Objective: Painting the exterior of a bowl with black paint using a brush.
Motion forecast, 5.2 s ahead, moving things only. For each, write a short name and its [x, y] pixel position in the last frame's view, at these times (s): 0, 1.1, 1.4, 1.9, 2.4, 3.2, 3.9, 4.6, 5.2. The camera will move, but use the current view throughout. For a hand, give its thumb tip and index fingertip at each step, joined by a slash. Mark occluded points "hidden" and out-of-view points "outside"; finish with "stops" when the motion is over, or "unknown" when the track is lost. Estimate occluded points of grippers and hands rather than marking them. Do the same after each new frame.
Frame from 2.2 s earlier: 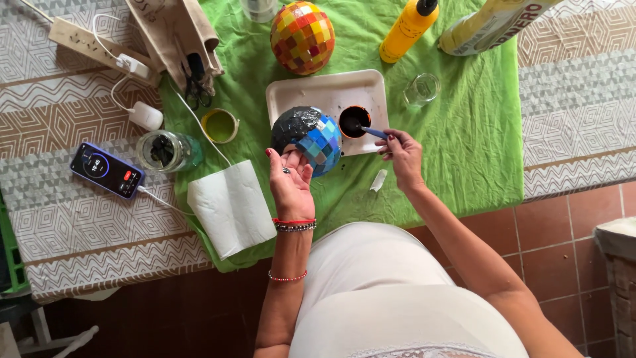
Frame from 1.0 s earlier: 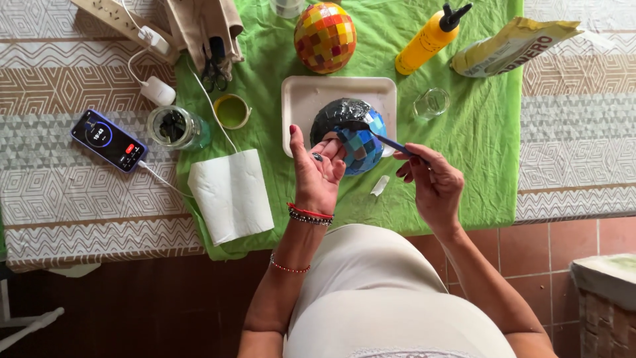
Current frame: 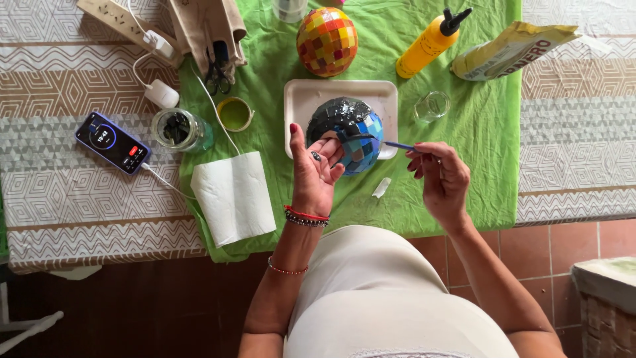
blue-handled spoon: [390, 144] [386, 138] [390, 131] [390, 142] [388, 142] [393, 143] [393, 145] [392, 128] [390, 143]
left hand: [291, 122]/[338, 132] [301, 127]/[344, 135] [307, 126]/[351, 134] [295, 120]/[345, 130] [295, 120]/[343, 132] [289, 119]/[339, 132] [289, 133]/[329, 144] [290, 127]/[331, 143] [286, 126]/[327, 142]
right hand: [425, 153]/[415, 148] [420, 146]/[406, 143] [423, 139]/[412, 135] [426, 150]/[414, 147] [420, 155]/[410, 148] [427, 154]/[420, 145] [423, 155]/[416, 147] [420, 141]/[411, 130] [423, 154]/[411, 148]

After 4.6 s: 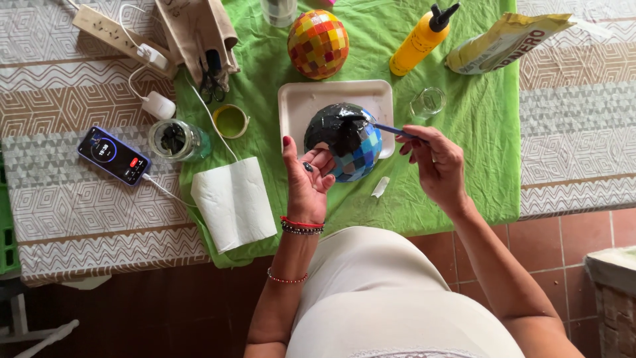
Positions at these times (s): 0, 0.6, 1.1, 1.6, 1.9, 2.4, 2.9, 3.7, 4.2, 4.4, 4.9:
blue-handled spoon: [384, 127] [383, 143] [388, 134] [381, 142] [383, 146] [382, 140] [391, 137] [403, 141] [374, 159] [382, 150] [394, 144]
left hand: [281, 133]/[325, 146] [278, 132]/[321, 145] [275, 132]/[316, 146] [274, 126]/[317, 141] [273, 124]/[317, 139] [275, 126]/[316, 141] [276, 129]/[313, 143] [280, 141]/[308, 154] stops
right hand: [413, 139]/[403, 128] [417, 151]/[405, 146] [422, 145]/[412, 138] [413, 151]/[402, 146] [417, 154]/[406, 149] [410, 148]/[399, 142] [424, 149]/[418, 141] [429, 155]/[422, 149] [395, 173]/[387, 165] [407, 164]/[398, 155] [416, 160]/[410, 150]

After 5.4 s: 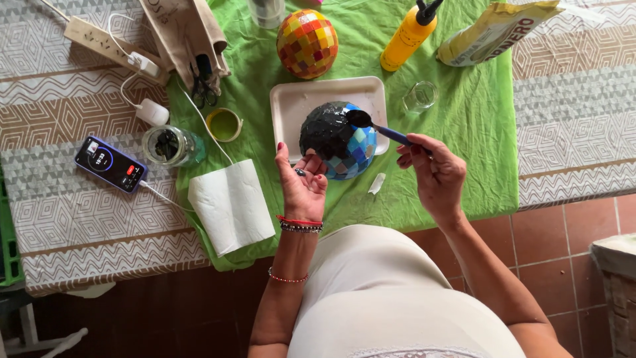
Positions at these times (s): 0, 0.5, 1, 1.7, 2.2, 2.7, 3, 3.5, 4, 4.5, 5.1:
blue mosaic round bowl: [338, 140] [333, 143] [330, 141] [333, 140] [331, 137] [329, 138] [311, 139] [307, 147] [308, 148] [318, 141] [331, 138]
blue-handled spoon: [389, 132] [387, 130] [373, 144] [378, 143] [383, 139] [382, 142] [383, 132] [370, 137] [373, 139] [394, 129] [374, 138]
left hand: [279, 142]/[308, 154] [272, 133]/[314, 144] [268, 125]/[313, 135] [272, 128]/[313, 137] [267, 130]/[306, 141] [266, 131]/[304, 142] [258, 138]/[294, 144] [258, 139]/[292, 146] [258, 141]/[294, 145] [261, 136]/[302, 142] [272, 125]/[320, 135]
right hand: [414, 148]/[408, 140] [414, 147]/[411, 130] [398, 155]/[389, 148] [405, 155]/[396, 150] [412, 150]/[406, 142] [411, 148]/[405, 140] [397, 142]/[394, 130] [376, 144]/[371, 138] [391, 141]/[384, 136] [421, 138]/[414, 131] [405, 151]/[399, 140]

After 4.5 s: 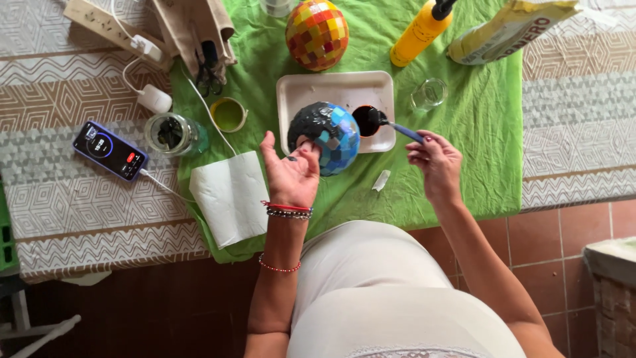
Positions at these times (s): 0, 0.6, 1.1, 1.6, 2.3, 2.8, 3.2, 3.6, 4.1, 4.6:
blue mosaic round bowl: [324, 137] [338, 135] [336, 133] [337, 138] [337, 140] [337, 138] stops
blue-handled spoon: [400, 128] [382, 137] [384, 138] [383, 138] [385, 136] [388, 128] [386, 137] [391, 131] [382, 144] [376, 155]
left hand: [267, 130]/[307, 138] [279, 119]/[326, 131] [274, 118]/[322, 128] [279, 117]/[322, 131] [277, 112]/[326, 125] [278, 112]/[326, 126] [277, 115]/[321, 127] [277, 115]/[324, 127] [271, 115]/[322, 127] [271, 113]/[323, 127]
right hand: [427, 139]/[421, 131] [414, 152]/[407, 140] [417, 153]/[411, 143] [415, 146]/[408, 139] [415, 139]/[407, 136] [425, 136]/[415, 130] [422, 142]/[414, 137] [424, 144]/[417, 135] [412, 163]/[404, 153] [399, 177]/[391, 164]

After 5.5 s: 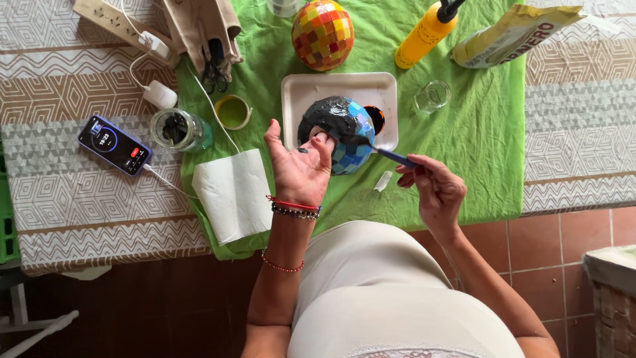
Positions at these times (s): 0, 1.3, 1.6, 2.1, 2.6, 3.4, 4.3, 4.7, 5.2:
blue-handled spoon: [385, 153] [391, 125] [390, 131] [392, 143] [395, 144] [392, 151] [395, 141] [387, 158] [388, 146]
left hand: [271, 116]/[323, 128] [275, 119]/[319, 132] [277, 117]/[321, 131] [273, 115]/[319, 126] [270, 116]/[317, 126] [269, 118]/[316, 126] [278, 124]/[311, 137] [280, 128]/[315, 140] [282, 133]/[313, 144]
right hand: [418, 170]/[411, 158] [421, 139]/[416, 128] [420, 141]/[413, 134] [422, 153]/[416, 147] [428, 155]/[422, 147] [424, 158]/[416, 151] [430, 149]/[423, 141] [416, 168]/[408, 164] [423, 154]/[414, 148]

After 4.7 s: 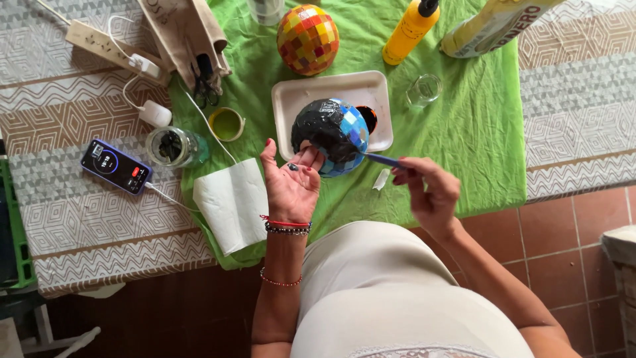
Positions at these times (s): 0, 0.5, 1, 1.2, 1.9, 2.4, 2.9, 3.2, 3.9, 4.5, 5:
blue-handled spoon: [376, 157] [378, 145] [387, 131] [379, 147] [386, 138] [373, 150] [379, 141] [383, 136] [376, 143] [372, 149] [371, 151]
right hand: [406, 165]/[397, 162] [413, 150]/[404, 144] [421, 138]/[414, 131] [410, 152]/[403, 146] [418, 145]/[411, 137] [407, 156]/[400, 148] [412, 147]/[405, 141] [413, 145]/[407, 137] [405, 152]/[398, 143] [395, 167]/[387, 159] [401, 169]/[389, 162]

